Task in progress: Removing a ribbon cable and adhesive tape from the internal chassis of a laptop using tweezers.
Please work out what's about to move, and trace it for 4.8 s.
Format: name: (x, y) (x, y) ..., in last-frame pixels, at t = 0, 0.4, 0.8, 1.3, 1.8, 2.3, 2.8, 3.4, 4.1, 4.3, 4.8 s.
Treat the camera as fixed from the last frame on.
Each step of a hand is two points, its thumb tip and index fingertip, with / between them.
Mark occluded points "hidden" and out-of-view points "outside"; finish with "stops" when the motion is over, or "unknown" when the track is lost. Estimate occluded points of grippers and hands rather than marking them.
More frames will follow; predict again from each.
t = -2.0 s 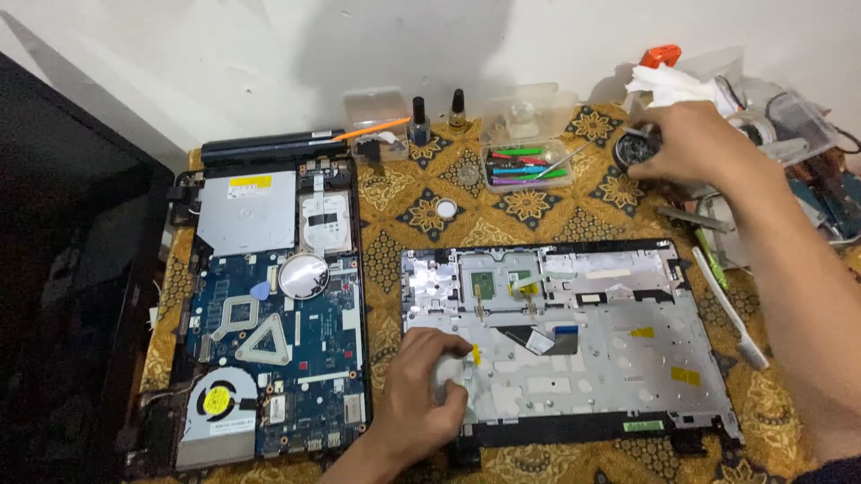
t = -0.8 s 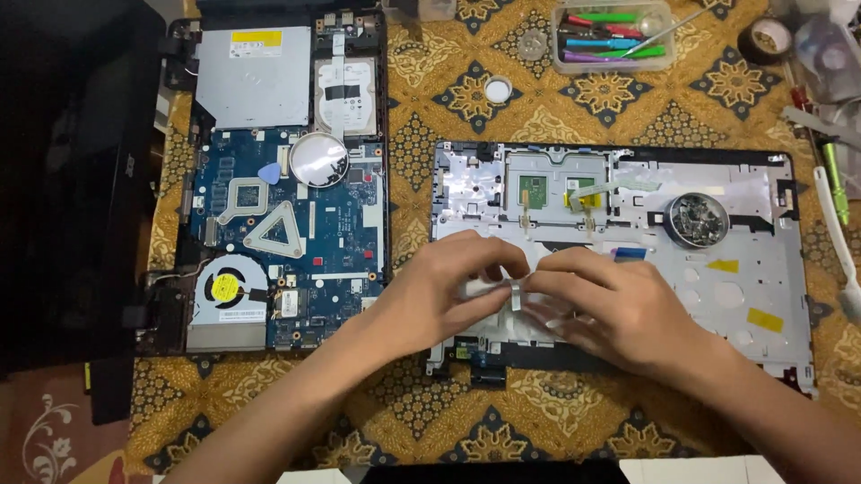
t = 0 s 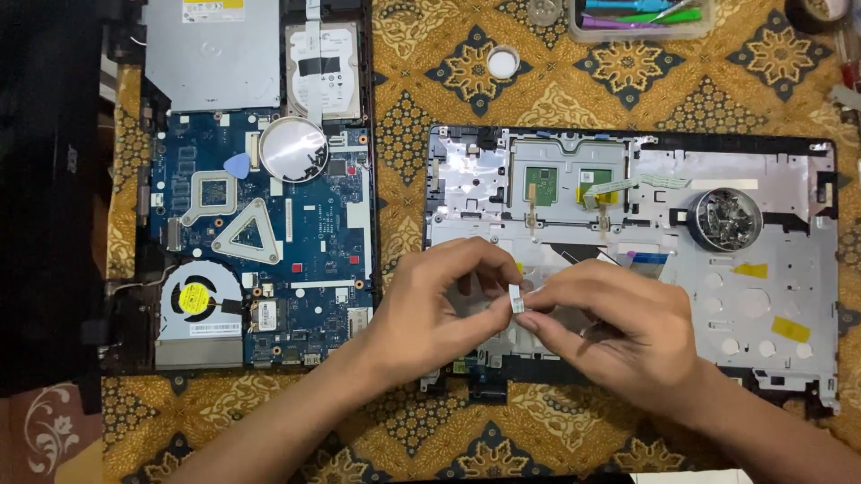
metal tweezers: hidden hidden (595, 395) (582, 378) (596, 368) (592, 380) (649, 360) outside (809, 186) (808, 187) (797, 187)
short white ribbon cable: (515, 298) (514, 298) (527, 322) (542, 324) (553, 327) (552, 334) hidden hidden (527, 286) stops
left hand: (507, 303)/(516, 284) (509, 297)/(508, 285) (528, 328)/(534, 305) (538, 318)/(538, 305) (545, 315)/(543, 313) (553, 333)/(547, 317) (555, 329)/(549, 318) (577, 323)/(566, 308) (572, 318)/(568, 302) stops
right hand: (521, 327)/(526, 300) (532, 322)/(530, 306) (573, 342)/(549, 328) (552, 327)/(561, 314) (568, 339)/(566, 323) (571, 345)/(561, 325) (618, 335)/(613, 299) outside/(845, 153) (801, 174)/(761, 188) (798, 174)/(761, 186) (778, 178)/(754, 186)

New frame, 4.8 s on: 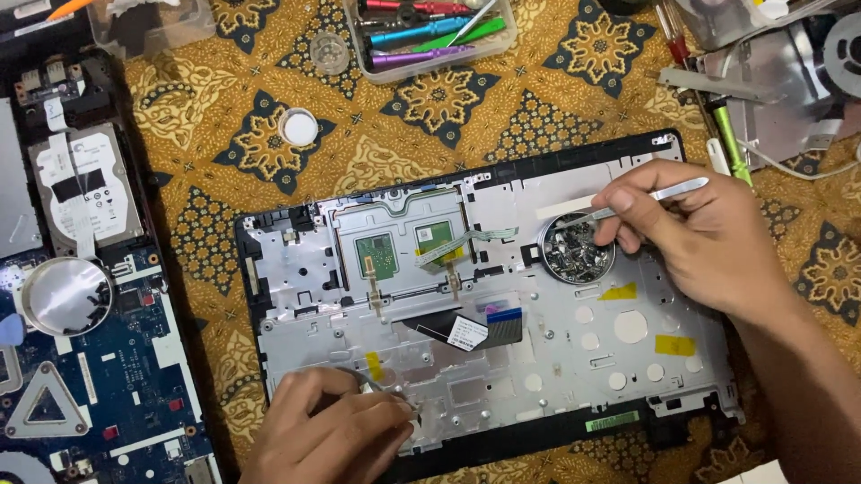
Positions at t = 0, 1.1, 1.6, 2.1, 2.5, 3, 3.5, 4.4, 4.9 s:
metal tweezers: (632, 203) (561, 335) (492, 384) (469, 387) (461, 396) (470, 391) (482, 390) (478, 410) hidden
small blue tape tab: hidden (475, 382) (415, 434) (404, 436) (401, 450) (410, 445) (418, 444) outside outside
short white ribbon cable: (371, 387) hidden (343, 445) stops
left hand: (416, 425)/(406, 404) (376, 444)/(374, 412) (297, 446)/(316, 423) (338, 450)/(320, 418) (340, 465)/(330, 425) (302, 472)/(298, 461) outside outside outside
right hand: (611, 198)/(594, 207) (553, 313)/(529, 326) (484, 363)/(468, 368) (458, 370)/(448, 377) (447, 379)/(442, 393) (459, 370)/(448, 386) (475, 364)/(461, 382) (480, 389)/(465, 394) outside

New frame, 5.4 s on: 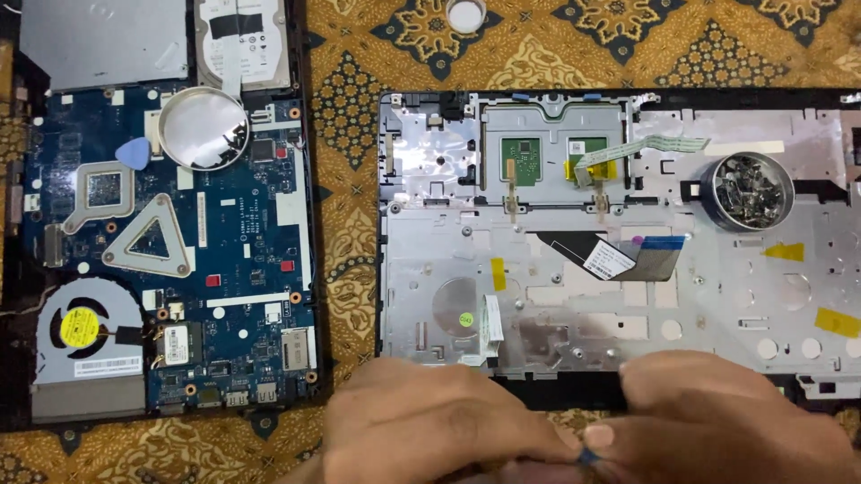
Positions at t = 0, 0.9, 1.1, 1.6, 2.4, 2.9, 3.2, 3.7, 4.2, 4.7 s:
metal tweezers: hidden hidden hidden hidden hidden (723, 431) (727, 430) (730, 445) (607, 327) (606, 342)
small blue tape tab: (588, 456) (571, 478) (572, 477) outside (563, 464) (568, 435) (557, 418) (554, 406) (507, 356) (505, 356)
left hand: (565, 452)/(574, 457) (558, 442)/(511, 466) (568, 466)/(527, 449) (469, 469)/(451, 456) outside/(554, 464) (559, 447)/(556, 434) (546, 424)/(546, 423) (545, 426)/(549, 406) (484, 346)/(474, 394) (486, 357)/(490, 381)
right hand: (608, 469)/(610, 425) outside outside (607, 475)/outside (567, 451)/(667, 432) (573, 425)/(577, 429) (576, 419)/(574, 422) (575, 400)/(571, 386) (519, 353)/(502, 365) (523, 358)/(520, 364)

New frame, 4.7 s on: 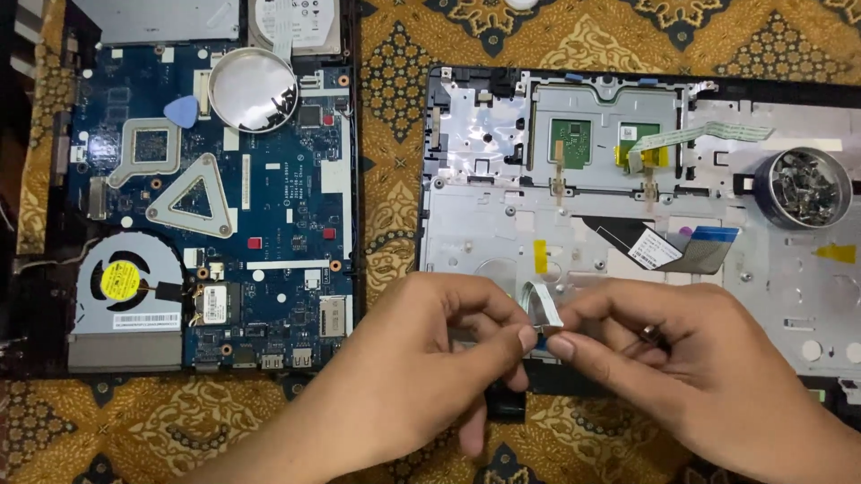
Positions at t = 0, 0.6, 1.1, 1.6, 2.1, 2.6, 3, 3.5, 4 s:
metal tweezers: (651, 333) (665, 331) (668, 318) (660, 335) (680, 328) (683, 327) (672, 328) stops
left hand: (535, 337)/(537, 362) (541, 337)/(545, 367) (549, 346)/(542, 386) (556, 379)/(547, 386) (546, 377)/(542, 389) (546, 359)/(539, 370) (543, 353)/(534, 367) (546, 351)/(537, 359) (547, 354)/(544, 359)
right hand: (562, 345)/(557, 351) (566, 347)/(555, 324) (559, 348)/(556, 354) (556, 355)/(562, 359) (571, 347)/(552, 336) (558, 334)/(548, 335) (554, 331)/(553, 326) (553, 344)/(550, 344) (548, 340)/(556, 341)

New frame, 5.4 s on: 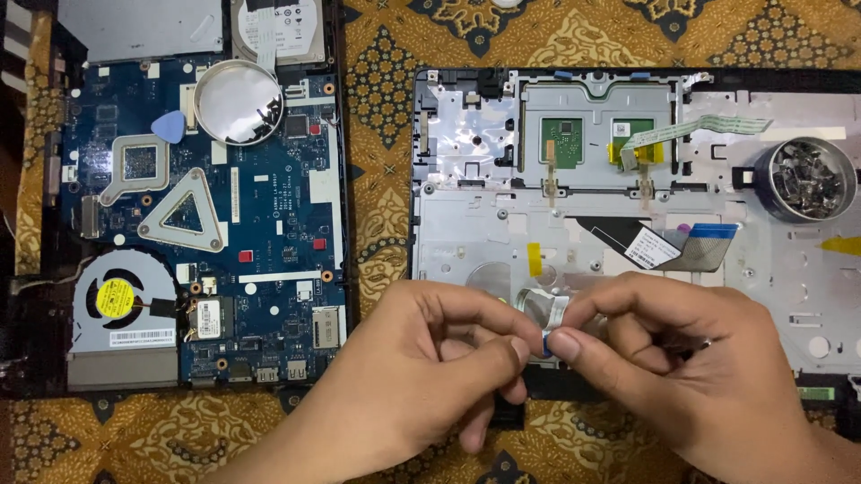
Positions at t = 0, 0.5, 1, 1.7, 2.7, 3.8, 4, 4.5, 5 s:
metal tweezers: (693, 346) (694, 344) (689, 341) (681, 321) (681, 325) (679, 372) (675, 377) (679, 334) (741, 342)
small blue tape tab: (546, 346) (544, 346) (545, 344) (543, 343) (547, 357) (544, 345) (542, 358) (606, 308) (608, 308)
left hand: (529, 346)/(554, 355) (533, 344)/(553, 354) (538, 357)/(554, 355) (550, 358)/(554, 357) (550, 370)/(548, 369) (545, 358)/(542, 360) (541, 332)/(546, 364) (545, 333)/(552, 353) (550, 333)/(557, 342)
right hand: (563, 342)/(566, 334) (561, 344)/(564, 336) (559, 339)/(566, 328) (555, 343)/(562, 333) (557, 339)/(562, 357) (563, 359)/(559, 345) (562, 365)/(553, 356) (632, 322)/(611, 300) (718, 339)/(695, 331)

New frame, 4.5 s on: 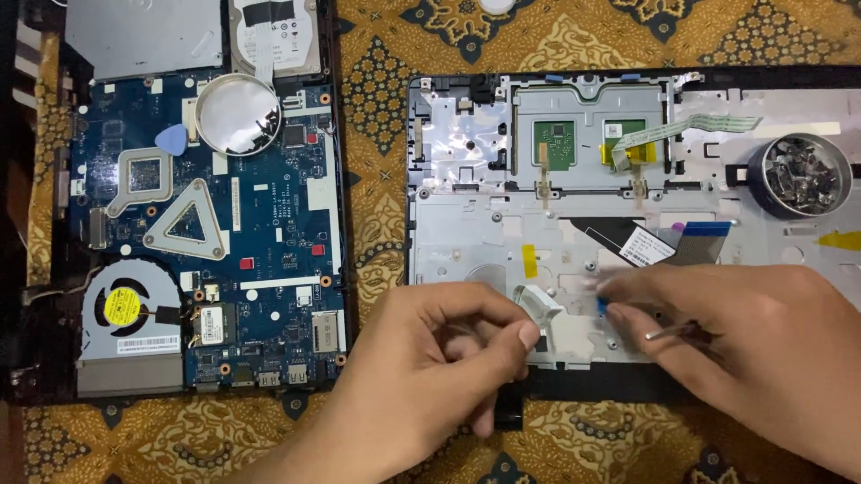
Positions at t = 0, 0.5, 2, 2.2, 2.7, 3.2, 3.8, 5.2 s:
metal tweezers: (673, 331) (730, 337) (695, 329) (691, 328) (687, 327) (667, 311) (662, 311) (648, 311)
short white ribbon cable: (540, 304) (546, 304) (542, 296) (543, 297) (544, 296) (542, 293) (530, 279) (537, 287)
left hand: (535, 331)/(544, 351) (540, 332)/(548, 340) (533, 318)/(542, 327) (536, 322)/(545, 328) (533, 320)/(542, 326) (533, 313)/(539, 327) (521, 300)/(531, 310) (523, 305)/(535, 314)
right hand: (626, 320)/(606, 299) (707, 334)/(686, 328) (663, 318)/(627, 322) (655, 319)/(619, 326) (640, 319)/(614, 323) (627, 311)/(597, 312) (633, 307)/(602, 302) (602, 329)/(604, 299)

